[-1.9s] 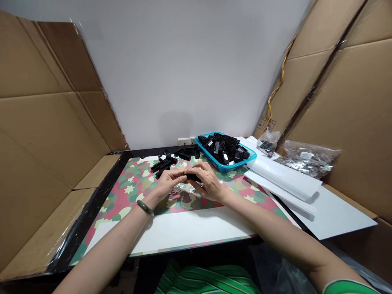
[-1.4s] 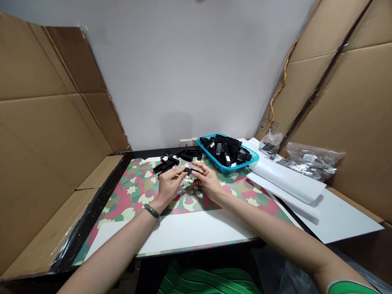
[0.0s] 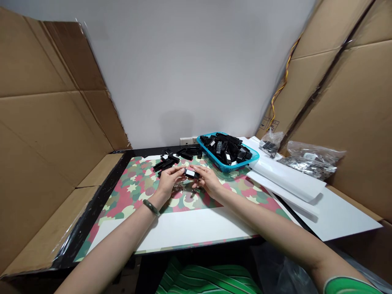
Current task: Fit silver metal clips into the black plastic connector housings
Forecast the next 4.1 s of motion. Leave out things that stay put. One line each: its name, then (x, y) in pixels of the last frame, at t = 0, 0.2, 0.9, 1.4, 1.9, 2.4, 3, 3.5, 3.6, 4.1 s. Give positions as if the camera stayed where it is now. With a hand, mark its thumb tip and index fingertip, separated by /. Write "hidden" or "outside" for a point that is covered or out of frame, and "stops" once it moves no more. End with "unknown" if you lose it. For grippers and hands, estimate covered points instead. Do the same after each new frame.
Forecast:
black plastic connector housing: (191, 173) (186, 170) (183, 170) (173, 170) (174, 169) (177, 170) (182, 171) (183, 171) (183, 171) (186, 171)
small silver metal clip: hidden hidden hidden hidden (183, 182) (187, 169) (188, 168) hidden hidden hidden
right hand: (192, 168)/(189, 167) (193, 169)/(193, 165) (188, 169)/(187, 166) (182, 189)/(181, 190) (181, 184)/(184, 184) (187, 172)/(189, 168) (189, 170)/(189, 165) (189, 170)/(189, 166) (189, 170)/(189, 166) (190, 164)/(187, 163)

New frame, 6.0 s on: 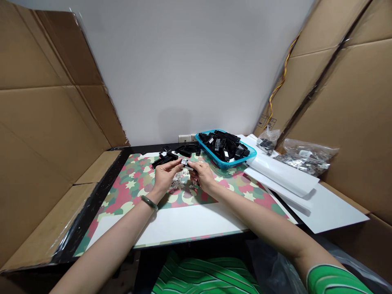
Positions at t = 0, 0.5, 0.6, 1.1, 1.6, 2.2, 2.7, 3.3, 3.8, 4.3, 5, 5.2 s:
black plastic connector housing: (187, 165) (188, 169) (188, 169) (189, 166) (189, 166) (225, 143) hidden hidden hidden hidden hidden hidden
black plastic connector housing: hidden hidden hidden hidden hidden (164, 164) (164, 166) (179, 169) (187, 160) (186, 163) (182, 162) (176, 160)
left hand: (183, 165)/(182, 159) (181, 163)/(182, 169) (182, 163)/(181, 169) (180, 161)/(180, 167) (179, 160)/(181, 166) (167, 166)/(168, 164) (166, 168)/(167, 164) (181, 168)/(181, 166) (180, 164)/(182, 165) (181, 166)/(181, 165) (180, 163)/(178, 159) (177, 162)/(174, 157)
right hand: (187, 161)/(194, 171) (186, 161)/(191, 168) (187, 161)/(190, 168) (192, 157)/(190, 167) (193, 158)/(187, 167) (219, 142)/(220, 137) (220, 149)/(215, 148) (187, 171)/(183, 155) (192, 158)/(193, 166) (191, 160)/(191, 167) (191, 164)/(188, 161) (194, 168)/(193, 169)

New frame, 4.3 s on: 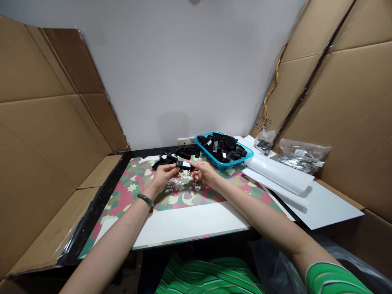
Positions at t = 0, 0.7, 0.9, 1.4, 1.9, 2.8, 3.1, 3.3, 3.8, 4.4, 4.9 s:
black plastic connector housing: (185, 165) (181, 164) (176, 162) (177, 163) (179, 166) (183, 166) (182, 166) (182, 167) (182, 168) (187, 167) (187, 168)
left hand: (180, 168)/(181, 167) (179, 165)/(178, 161) (177, 164)/(174, 159) (177, 166)/(175, 161) (179, 168)/(180, 163) (182, 171)/(184, 165) (182, 170)/(184, 164) (181, 170)/(184, 165) (181, 172)/(185, 167) (186, 173)/(184, 165) (183, 169)/(183, 170)
right hand: (189, 162)/(190, 168) (190, 166)/(188, 163) (193, 169)/(192, 171) (190, 172)/(189, 174) (188, 168)/(188, 167) (182, 169)/(184, 170) (183, 169)/(185, 171) (183, 169)/(185, 171) (181, 172)/(183, 173) (189, 161)/(189, 167) (189, 163)/(190, 170)

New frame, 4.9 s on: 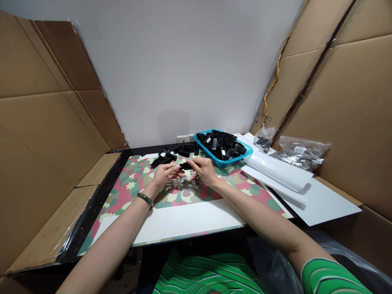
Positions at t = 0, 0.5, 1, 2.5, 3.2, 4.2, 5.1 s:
black plastic connector housing: (186, 166) (186, 166) (187, 166) (189, 163) (185, 164) (186, 167) (168, 164)
left hand: (181, 166)/(182, 168) (181, 165)/(182, 166) (182, 169)/(184, 166) (182, 166)/(182, 161) (180, 164)/(181, 168) (179, 163)/(178, 166) (174, 163)/(174, 160)
right hand: (188, 160)/(189, 168) (188, 159)/(191, 171) (187, 167)/(185, 164) (183, 164)/(184, 156) (183, 162)/(184, 159) (186, 159)/(184, 162) (180, 176)/(180, 176)

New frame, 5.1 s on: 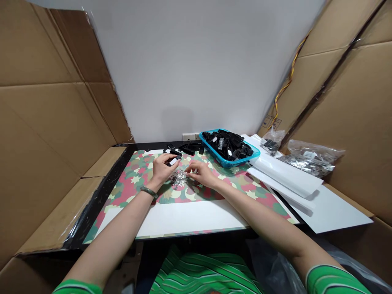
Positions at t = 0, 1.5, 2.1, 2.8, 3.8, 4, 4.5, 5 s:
black plastic connector housing: (173, 161) (174, 162) (187, 169) (190, 171) (192, 167) (192, 166) (193, 158) (189, 161)
small silver metal clip: hidden (179, 183) (190, 162) (190, 162) hidden hidden hidden hidden
left hand: (180, 160)/(180, 158) (179, 160)/(180, 156) (187, 163)/(186, 163) (189, 166)/(190, 165) (186, 165)/(187, 159) (186, 165)/(185, 159) (187, 162)/(185, 158) (184, 160)/(186, 163)
right hand: (185, 174)/(185, 174) (181, 183)/(181, 184) (191, 160)/(191, 161) (192, 160)/(191, 163) (188, 169)/(188, 167) (188, 169)/(186, 163) (189, 161)/(192, 152) (189, 160)/(191, 155)

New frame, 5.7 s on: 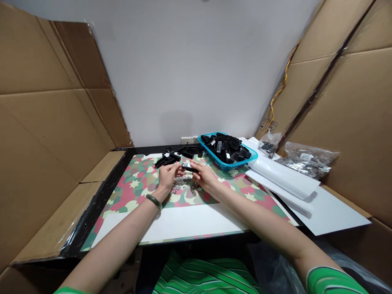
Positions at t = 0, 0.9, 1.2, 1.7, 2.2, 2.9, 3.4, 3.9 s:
black plastic connector housing: (189, 167) (189, 169) (189, 168) (185, 165) (227, 144) hidden hidden hidden
black plastic connector housing: hidden hidden hidden hidden hidden (167, 163) (187, 164) (181, 172)
left hand: (184, 161)/(183, 168) (183, 163)/(183, 170) (183, 163)/(182, 166) (179, 160)/(178, 164) (172, 159)/(173, 159) (168, 166)/(168, 164) (181, 164)/(180, 164) (187, 170)/(189, 164)
right hand: (190, 163)/(190, 161) (188, 164)/(189, 161) (192, 160)/(189, 160) (191, 164)/(189, 161) (223, 143)/(222, 141) (211, 152)/(212, 153) (191, 169)/(189, 154) (183, 176)/(183, 179)

